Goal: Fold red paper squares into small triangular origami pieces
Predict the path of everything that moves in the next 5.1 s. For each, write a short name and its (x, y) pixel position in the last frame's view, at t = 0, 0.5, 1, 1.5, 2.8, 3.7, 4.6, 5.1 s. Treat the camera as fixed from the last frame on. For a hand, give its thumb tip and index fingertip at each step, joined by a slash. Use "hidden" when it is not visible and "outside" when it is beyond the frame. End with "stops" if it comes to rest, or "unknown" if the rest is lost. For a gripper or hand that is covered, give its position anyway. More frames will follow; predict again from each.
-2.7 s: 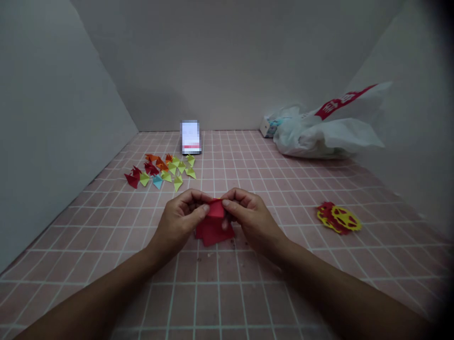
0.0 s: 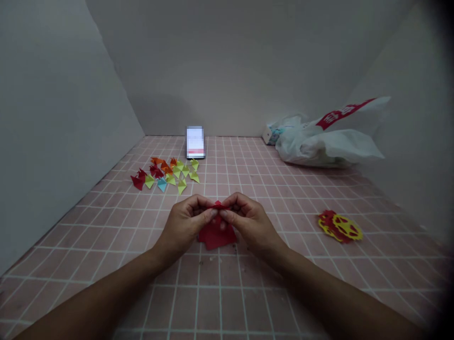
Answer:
small folded red origami paper: (219, 207) (218, 209) (218, 206) (217, 207) (221, 213) (219, 218) stops
right hand: (218, 212)/(221, 209) (219, 212)/(224, 215) (224, 202)/(220, 209) (222, 205)/(221, 210) (224, 200)/(222, 213) (225, 214)/(219, 217) (222, 208)/(224, 213) (219, 214)/(221, 215)

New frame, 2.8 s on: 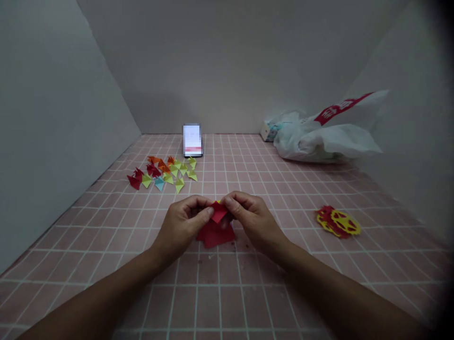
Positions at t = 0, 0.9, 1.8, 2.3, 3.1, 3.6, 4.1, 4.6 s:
right hand: (222, 198)/(220, 211) (223, 212)/(217, 216) (219, 205)/(222, 211) (217, 212)/(219, 213) (219, 213)/(221, 215) (217, 211)/(220, 215) (217, 212)/(221, 215) (220, 206)/(223, 213)

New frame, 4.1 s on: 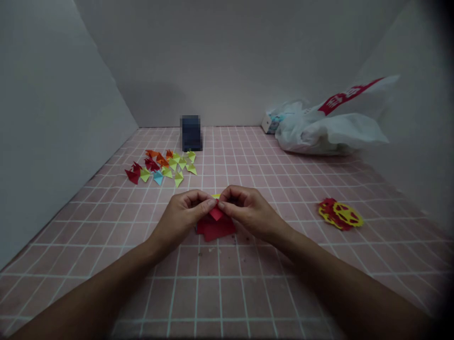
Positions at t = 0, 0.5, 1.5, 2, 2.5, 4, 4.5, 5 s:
small folded red origami paper: (216, 212) (215, 207) (215, 206) (217, 211) (217, 210) (212, 201) (211, 202) (215, 208)
left hand: (220, 202)/(217, 208) (216, 199)/(214, 204) (214, 199)/(215, 203) (218, 204)/(217, 209) (219, 204)/(217, 208) (211, 194)/(211, 199) (212, 194)/(212, 201) (218, 199)/(217, 206)
right hand: (216, 205)/(221, 208) (219, 199)/(222, 206) (219, 205)/(221, 206) (219, 204)/(221, 210) (219, 202)/(222, 209) (214, 209)/(212, 204) (216, 207)/(214, 210) (218, 204)/(220, 210)

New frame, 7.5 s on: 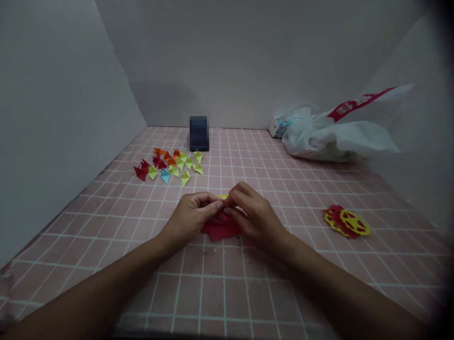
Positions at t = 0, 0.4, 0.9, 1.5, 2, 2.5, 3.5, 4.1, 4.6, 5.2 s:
small folded red origami paper: (223, 212) (226, 207) (223, 199) (223, 201) stops
left hand: (229, 203)/(226, 209) (228, 207)/(228, 203) (224, 201)/(223, 195) stops
right hand: (229, 206)/(230, 214) (230, 202)/(235, 206) (229, 200)/(230, 199) (226, 203)/(227, 197) (228, 205)/(230, 198) (227, 206)/(230, 199) (227, 206)/(230, 200) (228, 206)/(228, 204) (228, 203)/(228, 200) (227, 198)/(230, 196)

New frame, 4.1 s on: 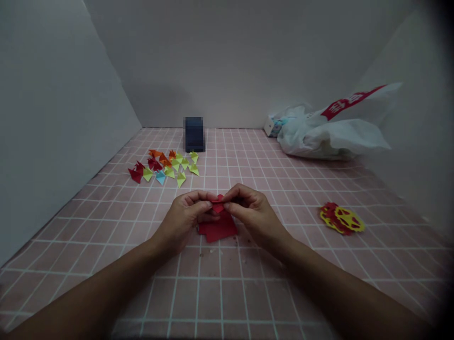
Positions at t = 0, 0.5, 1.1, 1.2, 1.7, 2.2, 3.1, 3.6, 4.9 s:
left hand: (217, 204)/(218, 199) (219, 202)/(216, 198) (219, 203)/(219, 200) (219, 203)/(218, 200) (219, 200)/(212, 191) (221, 201)/(211, 212) stops
right hand: (223, 207)/(223, 204) (223, 204)/(223, 201) (222, 199)/(225, 197) (224, 197)/(225, 196) (220, 199)/(227, 211) (221, 195)/(225, 213) (223, 204)/(227, 208) (225, 198)/(226, 202) (220, 202)/(224, 217)

